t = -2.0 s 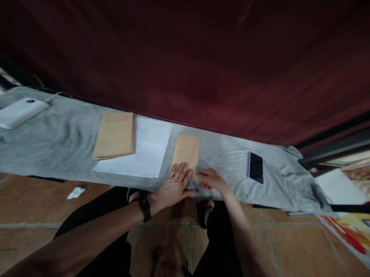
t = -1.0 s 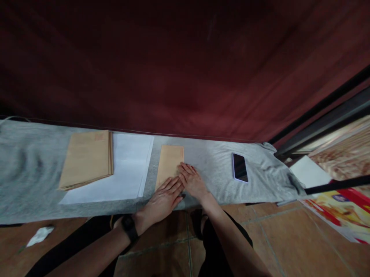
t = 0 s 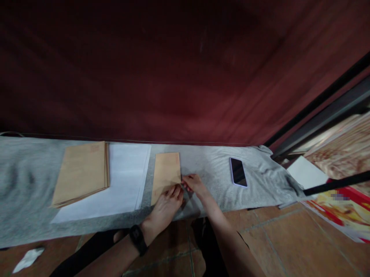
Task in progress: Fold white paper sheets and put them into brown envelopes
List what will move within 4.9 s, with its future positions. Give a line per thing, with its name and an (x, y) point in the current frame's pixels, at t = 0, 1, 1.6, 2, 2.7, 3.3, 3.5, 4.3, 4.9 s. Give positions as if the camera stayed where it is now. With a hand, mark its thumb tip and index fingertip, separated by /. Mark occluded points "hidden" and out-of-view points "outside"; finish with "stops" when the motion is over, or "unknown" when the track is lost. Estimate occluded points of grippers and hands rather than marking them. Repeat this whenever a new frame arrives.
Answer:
brown envelope: (166, 178) (160, 177) (164, 157) (172, 169) (171, 171) stops
left hand: (177, 199)/(183, 191) (172, 197)/(178, 186) (157, 169)/(152, 175) (169, 182)/(162, 182) (163, 190)/(161, 186) (177, 173)/(179, 163) (180, 162)/(182, 155) (169, 213)/(170, 191) (170, 209)/(165, 192)
right hand: (184, 178)/(182, 185) (175, 180)/(175, 183) (175, 175)/(170, 177) (176, 182)/(178, 184) (163, 215)/(164, 193) (164, 214)/(163, 195) (165, 214)/(164, 196) (172, 214)/(172, 194) (185, 194)/(184, 187)

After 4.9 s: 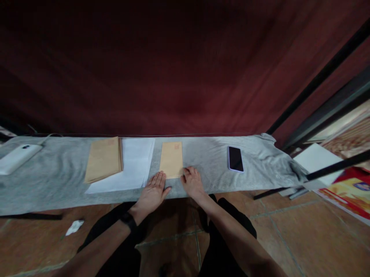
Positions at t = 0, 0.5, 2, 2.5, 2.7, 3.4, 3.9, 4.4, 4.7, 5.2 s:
brown envelope: (172, 160) (170, 156) (170, 164) (169, 162) (168, 163) (178, 153) (180, 149) (202, 145) (213, 153) (215, 156)
left hand: (169, 189)/(166, 176) (172, 177)/(169, 171) (177, 157)/(177, 150) (177, 173)/(180, 165) (175, 190)/(177, 177) (168, 164)/(165, 160) (176, 164)/(177, 163) stops
right hand: (182, 177)/(182, 172) (174, 168)/(173, 169) unknown

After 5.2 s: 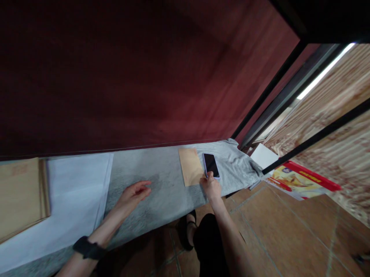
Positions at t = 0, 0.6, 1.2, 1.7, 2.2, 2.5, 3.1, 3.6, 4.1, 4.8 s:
white paper sheet: (62, 206) (62, 206) (62, 206) (62, 206) (65, 205) (65, 209) (63, 209) (61, 209) (58, 210) (70, 199)
left hand: (152, 189)/(152, 185) (105, 198)/(90, 190) (105, 208)/(85, 195) (94, 208)/(84, 199) (87, 205)/(83, 201) (90, 204)/(87, 200) (67, 198)/(73, 196) (86, 193)/(69, 184) (80, 196)/(67, 184) (52, 202)/(56, 193)
right hand: (205, 180)/(207, 176) (186, 178)/(185, 177) (150, 190)/(144, 190) (120, 194)/(117, 194) (95, 187)/(95, 187) (97, 186)/(95, 185) (82, 186)/(90, 188) (83, 175)/(84, 183) (83, 187)/(92, 167) (93, 175)/(90, 180)

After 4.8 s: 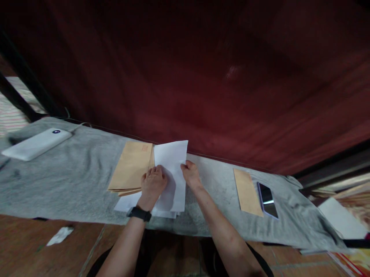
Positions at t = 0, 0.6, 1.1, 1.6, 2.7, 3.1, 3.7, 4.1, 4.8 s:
white paper sheet: (165, 177) (210, 197) (208, 190) (206, 188) (203, 188) (207, 189) (206, 190) (205, 191) (208, 189)
left hand: (162, 176)/(161, 170) (191, 184)/(188, 171) (189, 181)/(193, 173) unknown
right hand: (182, 167)/(181, 169) (226, 184)/(223, 185) (208, 188)/(207, 178) (212, 188)/(215, 179) (214, 189)/(215, 179) (215, 183)/(214, 176) (207, 177)/(208, 170) (212, 176)/(217, 169) (209, 191)/(209, 181)

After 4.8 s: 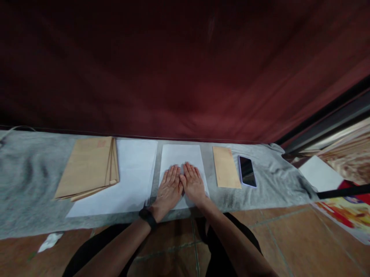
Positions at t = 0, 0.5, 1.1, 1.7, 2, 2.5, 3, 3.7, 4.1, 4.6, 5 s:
left hand: (179, 184)/(180, 169) (171, 184)/(170, 169) (185, 203)/(189, 187) (173, 200)/(175, 182) (181, 206)/(184, 190) (175, 209)/(187, 204) (182, 197)/(185, 192) (179, 169)/(176, 159) (175, 164)/(173, 154) (186, 152)/(182, 145) (174, 159)/(170, 150)
right hand: (181, 177)/(183, 166) (190, 181)/(195, 168) (183, 196)/(184, 181) (190, 195)/(195, 178) (194, 191)/(198, 177) (188, 194)/(186, 180) (192, 185)/(191, 175) (187, 166)/(190, 158) (195, 162)/(198, 155) (188, 161)/(191, 153) (196, 162)/(201, 154)

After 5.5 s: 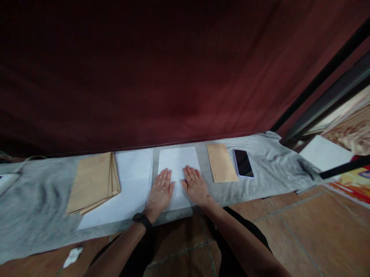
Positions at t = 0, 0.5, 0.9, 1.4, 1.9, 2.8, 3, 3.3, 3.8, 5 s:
white paper sheet: (179, 176) (179, 176) (178, 172) (177, 173) (177, 168) stops
left hand: (173, 184)/(171, 172) (171, 209)/(176, 194) (164, 204)/(172, 198) (161, 184)/(160, 184) (161, 170)/(157, 177) (161, 169)/(160, 174) (161, 169)/(159, 173) (161, 168)/(158, 172) (160, 169)/(157, 171) (172, 171)/(166, 162)
right hand: (182, 181)/(184, 170) (193, 181)/(194, 170) (202, 181)/(193, 177) (200, 180)/(205, 188) (198, 169)/(197, 173) (197, 162)/(199, 164) (197, 161)/(200, 163) (197, 161)/(200, 162) (180, 166)/(181, 158) (192, 168)/(193, 159)

